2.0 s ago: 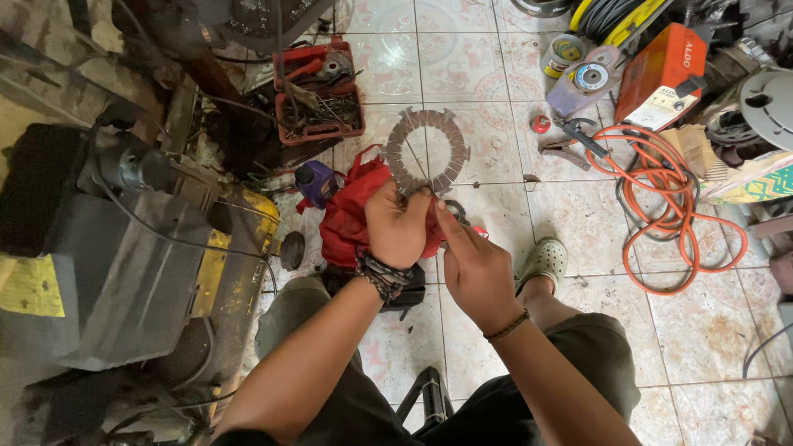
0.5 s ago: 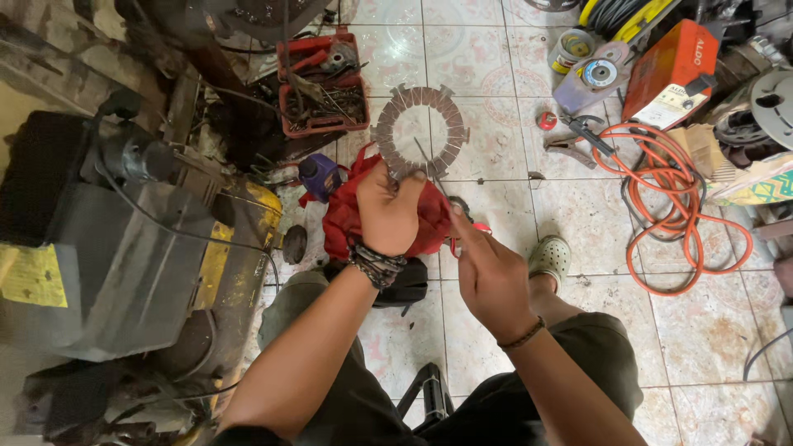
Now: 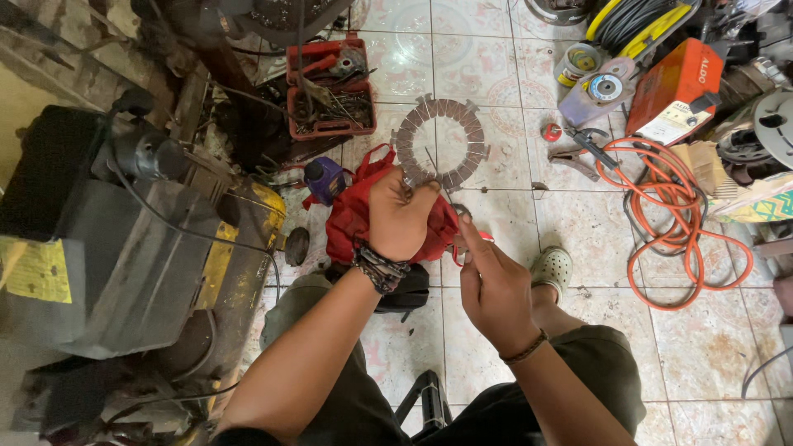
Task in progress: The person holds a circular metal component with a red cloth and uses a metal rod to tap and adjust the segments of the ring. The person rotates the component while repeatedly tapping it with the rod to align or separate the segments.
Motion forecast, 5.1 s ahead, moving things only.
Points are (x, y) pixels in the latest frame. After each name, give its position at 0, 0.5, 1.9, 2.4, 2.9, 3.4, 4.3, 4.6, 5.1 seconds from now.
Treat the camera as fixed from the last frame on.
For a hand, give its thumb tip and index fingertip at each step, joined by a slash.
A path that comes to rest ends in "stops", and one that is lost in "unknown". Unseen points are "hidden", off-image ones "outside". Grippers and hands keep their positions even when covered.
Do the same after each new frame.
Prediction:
segmented clutch plate ring: (440, 144) (445, 147) (450, 155) (442, 153) (446, 154) (453, 157) (444, 153) (446, 153) (428, 132)
hacksaw blade: (455, 208) (454, 206) (455, 201) (453, 205) (455, 203) (458, 203) (455, 203) (456, 203) (506, 210)
left hand: (427, 190)/(427, 193) (433, 192)/(436, 195) (437, 197)/(442, 205) (435, 192)/(438, 200) (434, 194)/(437, 205) (440, 198)/(447, 201) (435, 193)/(439, 199) (435, 196)/(440, 202) (430, 171)/(430, 178)
right hand: (477, 258)/(465, 223) (478, 261)/(458, 224) (475, 253)/(457, 215) (477, 261)/(458, 224) (480, 259)/(459, 221) (478, 251)/(460, 212) (478, 258)/(458, 220) (477, 259)/(459, 221) (508, 250)/(513, 207)

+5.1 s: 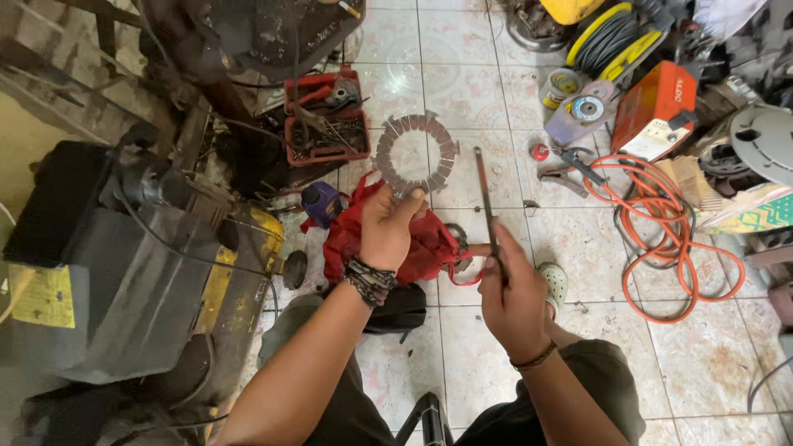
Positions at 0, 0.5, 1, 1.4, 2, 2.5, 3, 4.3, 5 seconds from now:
segmented clutch plate ring: (415, 155) (474, 185) (466, 184) (457, 176) (455, 177) (456, 179) stops
hacksaw blade: (491, 225) (520, 236) (510, 237) (477, 241) (472, 243) (469, 241) (467, 239) (465, 232) (464, 230)
left hand: (419, 191)/(419, 198) (462, 223)/(460, 226) (444, 204)/(456, 228) (434, 196)/(449, 227) (430, 197)/(442, 232) (428, 200)/(438, 233) (428, 204)/(439, 234) (433, 206)/(441, 239) (432, 206)/(438, 240)
right hand: (494, 264)/(497, 222) (505, 239)/(496, 219) (512, 238)/(488, 228) (490, 244)/(458, 267) (480, 244)/(461, 276) (481, 245)/(464, 277) (478, 246)/(463, 279) stops

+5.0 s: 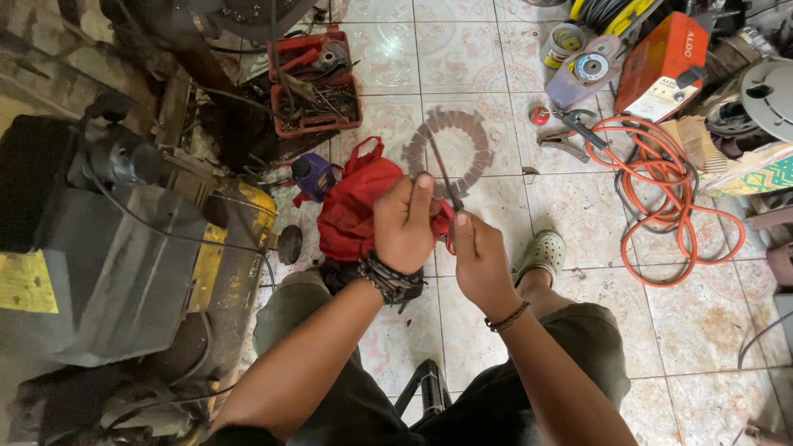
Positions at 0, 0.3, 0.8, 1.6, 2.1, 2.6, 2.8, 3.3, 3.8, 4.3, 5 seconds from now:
segmented clutch plate ring: (449, 152) (448, 153) (438, 151) (427, 141) (434, 145) (446, 156) (431, 145) (428, 142) (450, 158) (441, 154) (420, 137)
left hand: (421, 177)/(429, 214) (421, 176)/(429, 212) (412, 175)/(423, 210) (401, 170)/(414, 203) (406, 173)/(417, 208) (423, 178)/(430, 212) (405, 174)/(418, 206) (401, 169)/(415, 201) (423, 178)/(426, 213) (417, 177)/(428, 210) (397, 159)/(413, 194)
right hand: (468, 212)/(457, 250) (465, 212)/(455, 249) (461, 213)/(453, 250) (457, 218)/(457, 255) (460, 212)/(456, 251) (464, 206)/(458, 248) (460, 214)/(457, 252) (460, 214)/(456, 254) (461, 208)/(456, 248) (463, 209)/(459, 251) (473, 230)/(465, 191)

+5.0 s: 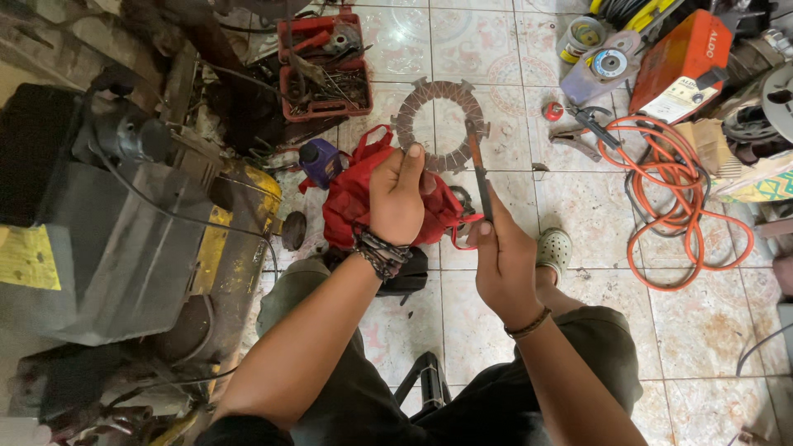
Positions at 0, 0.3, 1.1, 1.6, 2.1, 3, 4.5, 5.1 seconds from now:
segmented clutch plate ring: (440, 125) (443, 126) (444, 132) (458, 137) (452, 131) (436, 126) (441, 131) (448, 134)
hacksaw blade: (486, 204) (466, 188) (460, 191) (466, 193) (470, 196) (460, 200) (457, 189) (460, 186)
left hand: (415, 148)/(429, 185) (418, 149)/(430, 185) (419, 155)/(426, 194) (428, 163)/(434, 204) (421, 158)/(432, 195) (411, 154)/(424, 189) (409, 156)/(425, 189) (417, 157)/(426, 195)
right hand: (491, 224)/(485, 184) (479, 235)/(469, 187) (479, 239)/(461, 192) (475, 234)/(461, 185) (485, 244)/(470, 194) (479, 248)/(457, 200) (478, 240)/(455, 191) (478, 240)/(457, 190)

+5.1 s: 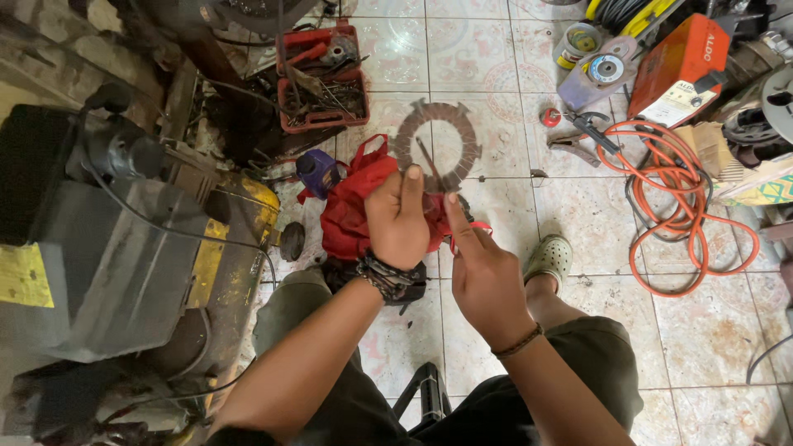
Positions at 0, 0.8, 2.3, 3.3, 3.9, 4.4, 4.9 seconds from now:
segmented clutch plate ring: (436, 146) (425, 143) (405, 119) (401, 123) (422, 134) (428, 139) (429, 142)
left hand: (406, 170)/(416, 208) (399, 170)/(412, 201) (381, 150)/(402, 184) (379, 151)/(401, 184) (398, 161)/(415, 198) (402, 165)/(417, 203) (406, 164)/(417, 201)

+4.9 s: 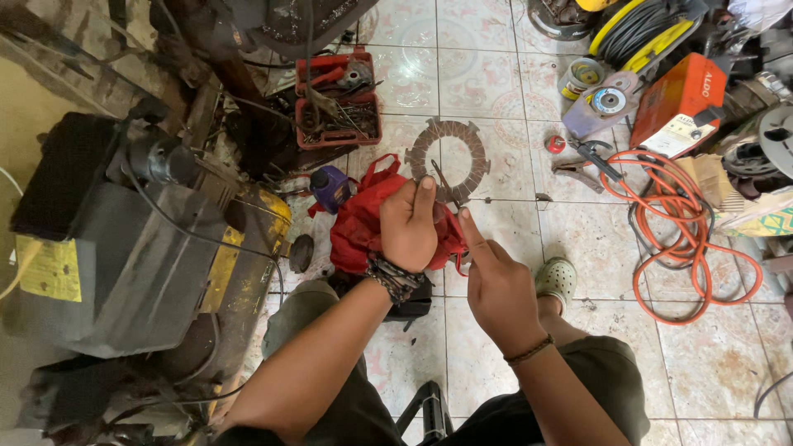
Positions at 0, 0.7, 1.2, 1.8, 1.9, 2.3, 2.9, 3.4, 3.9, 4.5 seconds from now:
segmented clutch plate ring: (447, 161) (430, 144) (475, 213) (439, 178) (439, 174) (425, 166) (436, 173) (464, 198) (489, 189) (482, 191)
hacksaw blade: (462, 213) (507, 250) (515, 242) (488, 229) (484, 226) (474, 226) (472, 224) (497, 232) (513, 232) (508, 232)
left hand: (424, 181)/(433, 216) (410, 170)/(422, 190) (471, 246)/(467, 253) (441, 220)/(445, 224) (442, 218)/(446, 220) (429, 207)/(434, 207) (446, 204)/(447, 212) (459, 222)/(461, 223) (490, 210)/(482, 232) (477, 219)/(468, 231)
right hand: (482, 259)/(459, 213) (500, 245)/(527, 203) (505, 233)/(492, 240) (499, 230)/(467, 243) (494, 229)/(462, 242) (486, 231)/(461, 249) (482, 229)/(461, 254) (485, 225)/(478, 241) (500, 219)/(498, 240) (492, 222)/(489, 244)

